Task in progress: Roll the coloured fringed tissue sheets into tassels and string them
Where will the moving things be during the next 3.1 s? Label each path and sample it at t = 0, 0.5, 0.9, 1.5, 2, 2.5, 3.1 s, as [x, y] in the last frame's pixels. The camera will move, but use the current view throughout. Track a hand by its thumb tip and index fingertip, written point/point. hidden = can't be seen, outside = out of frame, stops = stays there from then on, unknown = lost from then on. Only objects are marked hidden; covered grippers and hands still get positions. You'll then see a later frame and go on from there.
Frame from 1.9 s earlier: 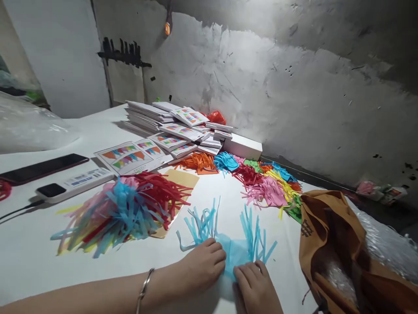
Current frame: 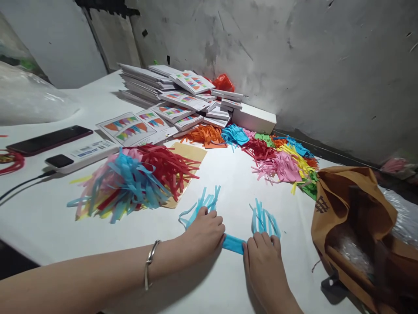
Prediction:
light blue fringed tissue sheet: [233, 243] [236, 245] [237, 253] [238, 252] [232, 249] [238, 256] [233, 240]
left hand: [223, 233]/[215, 239] [227, 247]/[223, 241] [225, 250]/[220, 251] [225, 235]/[222, 240] [228, 243]/[224, 250] [228, 243]/[223, 248] [235, 246]/[232, 254]
right hand: [249, 243]/[247, 255] [244, 249]/[236, 255] [248, 258]/[241, 258] [255, 254]/[249, 252] [239, 249]/[234, 257] [253, 257]/[251, 264] [247, 251]/[245, 259]

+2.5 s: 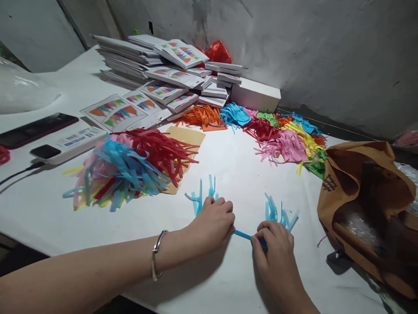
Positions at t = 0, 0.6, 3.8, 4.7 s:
light blue fringed tissue sheet: [242, 235] [244, 227] hidden outside
left hand: [232, 224]/[228, 229] [239, 227]/[237, 234] outside/[347, 312] [230, 280]/[244, 295]

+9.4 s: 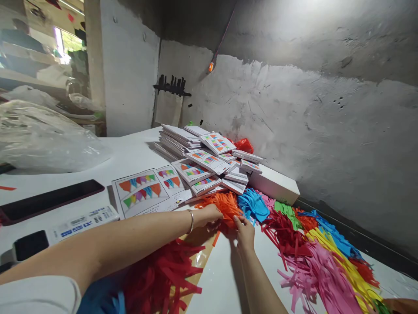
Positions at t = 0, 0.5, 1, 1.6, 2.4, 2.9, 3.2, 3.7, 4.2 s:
bunch of orange fringed tissue sheets: [224, 208] [227, 209] [233, 212] [286, 229] outside hidden hidden hidden hidden
pile of orange fringed tissue: hidden hidden hidden [222, 176] [221, 204] stops
left hand: [229, 215]/[228, 213] [236, 220]/[236, 219] [240, 212]/[239, 211] [236, 177]/[233, 179] [280, 306]/[296, 307] unknown
right hand: [233, 215]/[234, 215] [241, 213]/[242, 211] [245, 212]/[247, 210] [314, 224]/[319, 221] outside unknown

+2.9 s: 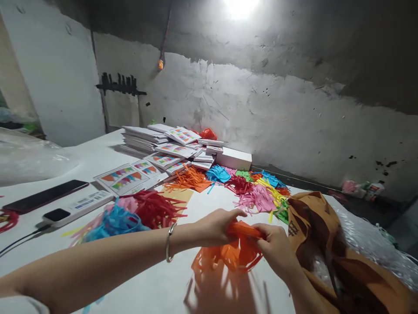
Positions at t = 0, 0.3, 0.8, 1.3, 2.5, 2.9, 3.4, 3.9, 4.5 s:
bunch of orange fringed tissue sheets: [235, 246] [254, 269] [265, 285] [237, 269] [224, 304] [228, 309] outside stops
single orange fringed tissue sheet: hidden hidden hidden hidden outside outside [229, 306] [228, 309] [228, 295]
left hand: [233, 244]/[247, 220] [234, 285]/[241, 284] [247, 301]/outside [198, 239]/[208, 239] outside [204, 312]/outside [213, 286]/[209, 303] outside [210, 286]/[206, 300]
right hand: [257, 242]/[244, 239] [265, 251]/[261, 251] [274, 251]/[268, 251] [275, 298]/[259, 288] outside outside [244, 302]/[238, 295] outside [245, 286]/[246, 304]

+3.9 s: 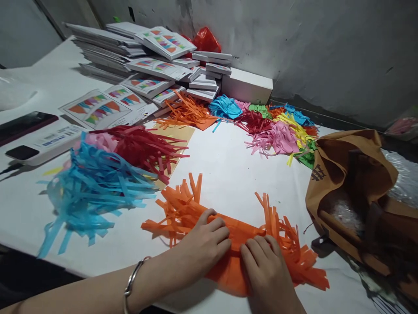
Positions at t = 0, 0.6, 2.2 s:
single orange fringed tissue sheet: [236, 244] [236, 231] [232, 237]
left hand: [227, 245]/[223, 250] [217, 222]/[214, 232] [223, 233]/[218, 240]
right hand: [251, 256]/[238, 255] [254, 226]/[254, 239] [242, 239]/[235, 249]

